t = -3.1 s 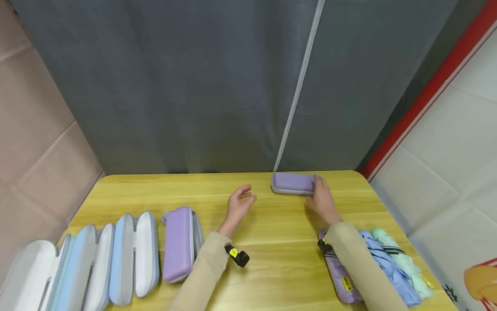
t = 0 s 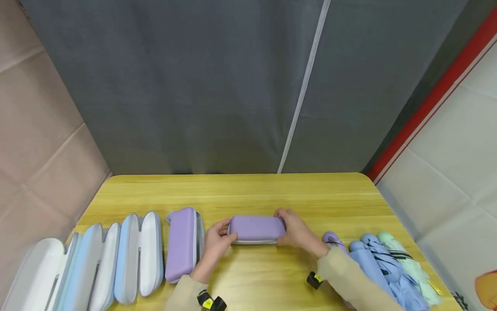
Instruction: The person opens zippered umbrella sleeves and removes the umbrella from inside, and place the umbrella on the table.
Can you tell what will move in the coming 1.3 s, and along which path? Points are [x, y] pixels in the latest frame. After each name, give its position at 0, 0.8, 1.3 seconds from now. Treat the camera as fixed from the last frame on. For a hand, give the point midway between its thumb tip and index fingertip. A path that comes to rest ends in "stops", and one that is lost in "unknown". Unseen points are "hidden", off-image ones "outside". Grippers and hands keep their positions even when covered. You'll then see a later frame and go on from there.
right hand: [276, 233] [285, 223] unknown

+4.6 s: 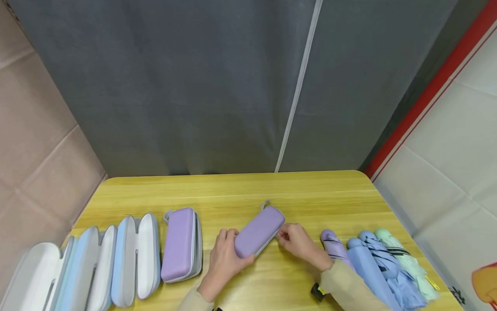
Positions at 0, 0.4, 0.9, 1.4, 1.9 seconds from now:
left hand: [245, 248] [245, 252] [253, 256] [247, 221] unknown

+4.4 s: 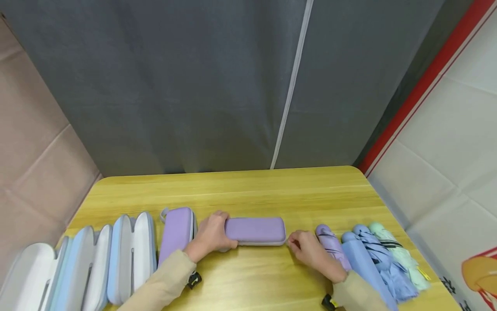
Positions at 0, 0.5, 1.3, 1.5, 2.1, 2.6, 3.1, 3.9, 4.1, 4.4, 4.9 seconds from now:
purple zippered umbrella case: [255, 231] [254, 231] [254, 231] [253, 230] [253, 231] [248, 239] [245, 243] [236, 241] [233, 241] [231, 242] hidden
left hand: [232, 234] [232, 236] [231, 236] [231, 235] [228, 224] [230, 216] [245, 220] [227, 226] [222, 229] [222, 230] unknown
right hand: [288, 247] [282, 251] [253, 254] [258, 246] [271, 237] [258, 259] [255, 259] [247, 234] [242, 234] [240, 235] unknown

